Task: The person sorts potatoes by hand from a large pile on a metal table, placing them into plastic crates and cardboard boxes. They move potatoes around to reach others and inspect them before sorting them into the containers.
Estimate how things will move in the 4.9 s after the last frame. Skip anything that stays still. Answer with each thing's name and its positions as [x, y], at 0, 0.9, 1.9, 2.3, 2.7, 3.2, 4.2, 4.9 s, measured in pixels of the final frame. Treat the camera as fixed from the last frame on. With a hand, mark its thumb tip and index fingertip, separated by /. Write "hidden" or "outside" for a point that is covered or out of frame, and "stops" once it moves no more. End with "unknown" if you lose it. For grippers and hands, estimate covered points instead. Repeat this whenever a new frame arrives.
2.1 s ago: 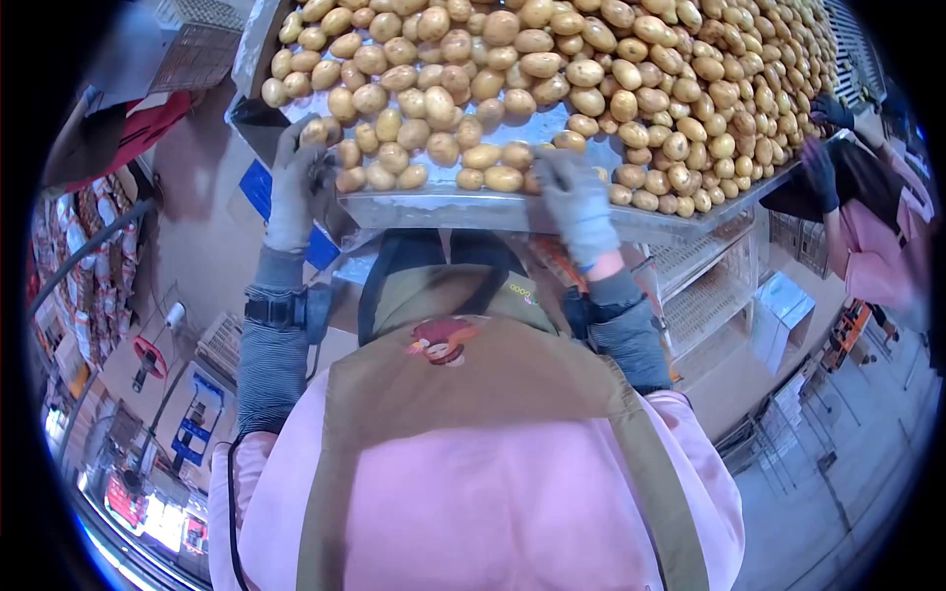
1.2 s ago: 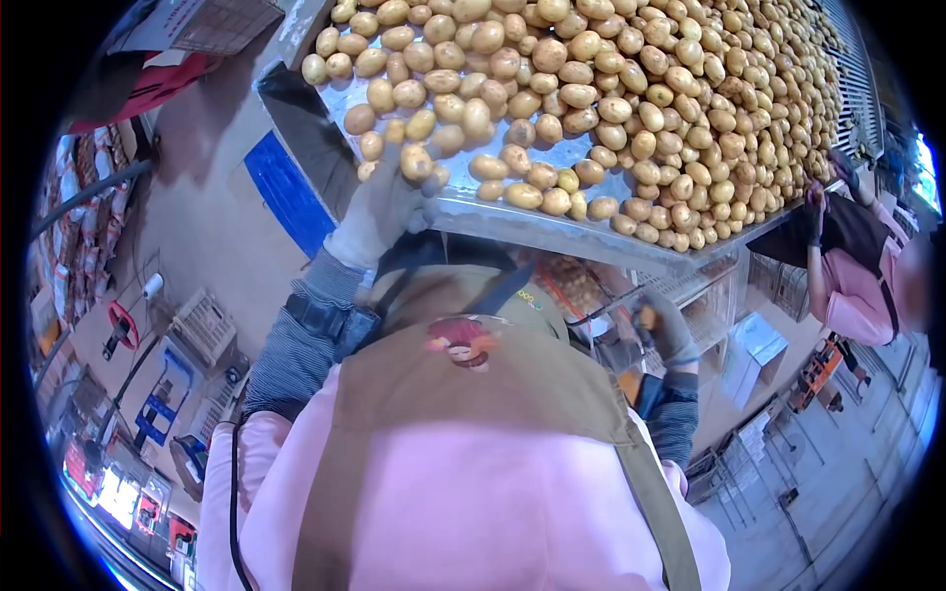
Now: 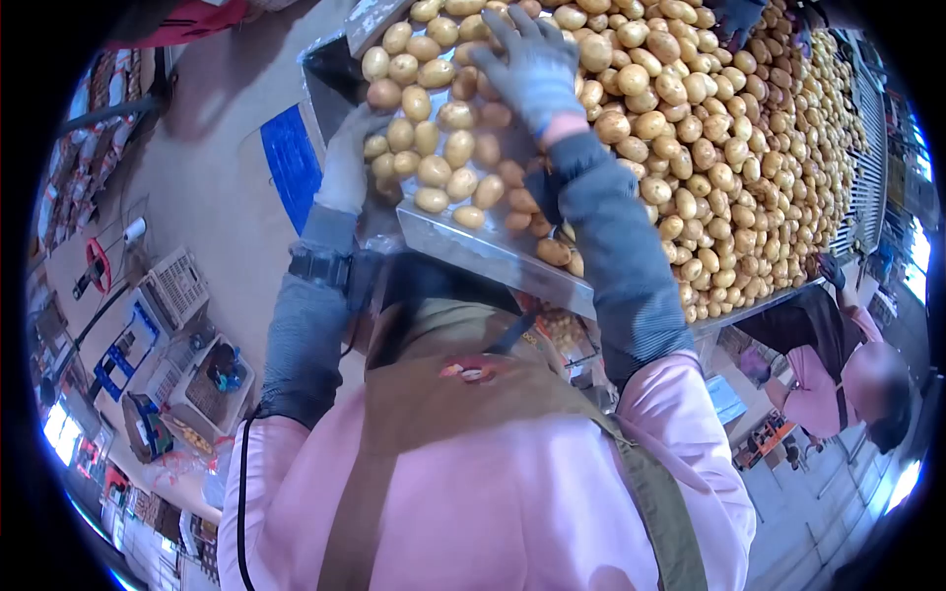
handful of small potatoes: hidden hidden hidden hidden hidden [596, 363] [589, 286] [607, 398]
left hand: [372, 119]/[380, 107] [407, 133]/[368, 96] [411, 159]/[416, 136] [452, 93]/[463, 67] [520, 124]/[513, 77] [537, 73]/[528, 53] [537, 207]/[560, 180] [502, 240]/[495, 224]
right hand: [464, 65]/[481, 39] [461, 139]/[468, 102] [514, 226]/[532, 190] [503, 123]/[524, 85] [552, 184]/[563, 151] [592, 352]/[596, 332] [586, 296]/[589, 275] [614, 386]/[607, 376]

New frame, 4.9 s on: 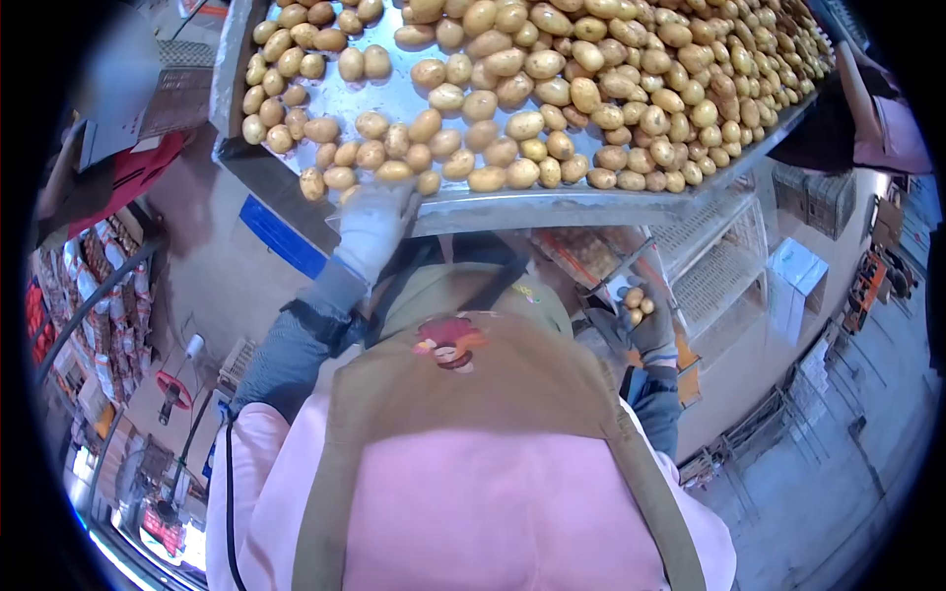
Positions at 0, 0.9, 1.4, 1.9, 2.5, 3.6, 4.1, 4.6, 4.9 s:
handful of small potatoes: [637, 306] [600, 289] hidden hidden hidden hidden hidden hidden hidden
handful of small potatoes: hidden hidden hidden hidden hidden [595, 176] [564, 170] [549, 172] [563, 167]
left hand: [417, 196]/[407, 186] [533, 227]/[539, 201] [539, 123]/[531, 99] [391, 100]/[394, 99] [610, 117]/[623, 102] [593, 138]/[607, 116] [556, 71]/[562, 58] [545, 89]/[553, 76] [551, 74]/[553, 64]
right hand: [638, 289]/[628, 281] [589, 291]/[588, 264] [576, 96]/[618, 65] [577, 126]/[585, 115] [692, 273]/[709, 264] [594, 174]/[584, 154] [573, 160]/[570, 131] [591, 154]/[547, 134] [590, 155]/[551, 131]

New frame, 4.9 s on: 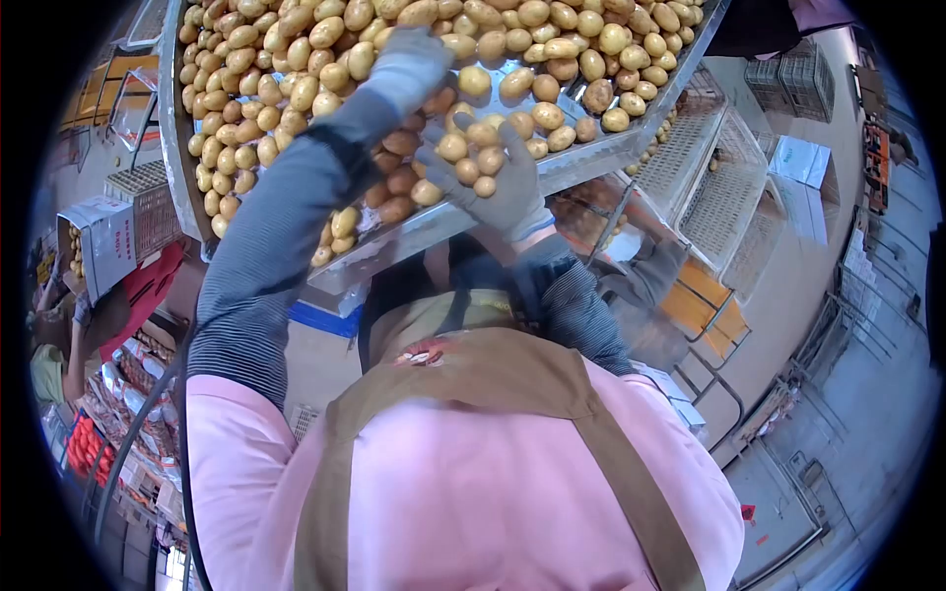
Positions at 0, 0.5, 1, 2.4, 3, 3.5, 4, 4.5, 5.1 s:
handful of small potatoes: [473, 155] [610, 247] hidden hidden hidden hidden hidden hidden hidden
large round potato: hidden hidden hidden hidden [220, 211] [216, 236] hidden hidden hidden
left hand: [435, 74]/[434, 64] [483, 199]/[491, 176] [445, 139]/[430, 120] [278, 177]/[254, 160] [231, 228]/[193, 191] [221, 251]/[212, 213] [253, 255]/[243, 243] [236, 265]/[235, 254] [232, 253]/[232, 245]
right hand: [492, 132]/[449, 127] [618, 238]/[610, 214] [564, 163]/[559, 144] [610, 229]/[613, 222] [309, 213]/[285, 188] [329, 221]/[300, 186] [262, 208]/[247, 177] [306, 275]/[280, 264] [322, 244]/[293, 223]

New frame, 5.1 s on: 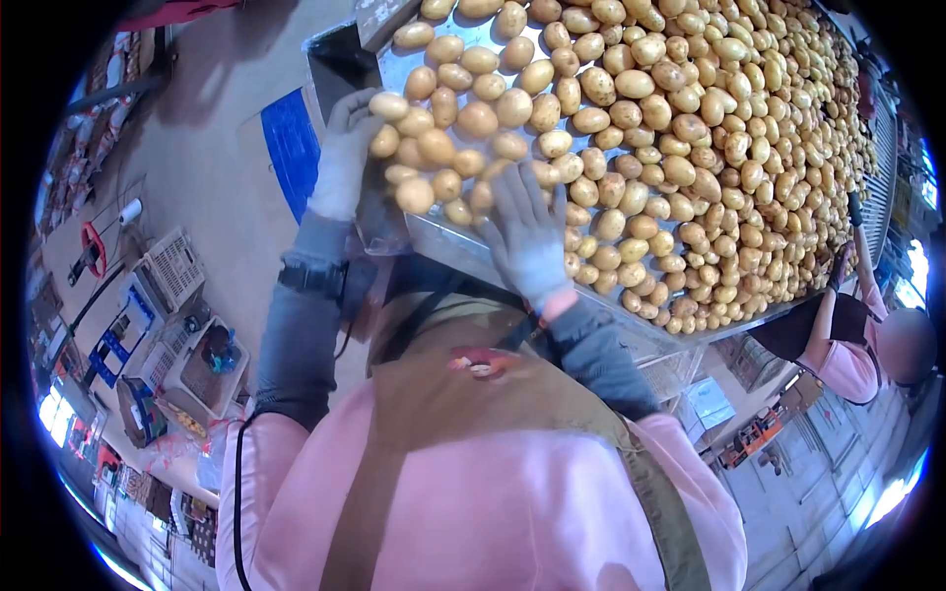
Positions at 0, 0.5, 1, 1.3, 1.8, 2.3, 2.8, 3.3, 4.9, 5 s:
left hand: [384, 106]/[380, 91] [398, 148]/[371, 110] [405, 141]/[424, 140] [391, 109]/[393, 84] [395, 81]/[379, 67] [416, 101]/[386, 73] [440, 91]/[441, 62] [516, 65]/[500, 23] [635, 284]/[623, 290] [650, 338]/[631, 319]
right hand: [480, 220]/[484, 176] [463, 207]/[465, 165] [484, 118]/[479, 88] [462, 201]/[469, 152] [498, 66]/[518, 29] [492, 218]/[517, 165] [477, 172]/[480, 130] [529, 199]/[544, 161] [637, 392]/[636, 375] [629, 363]/[620, 337]

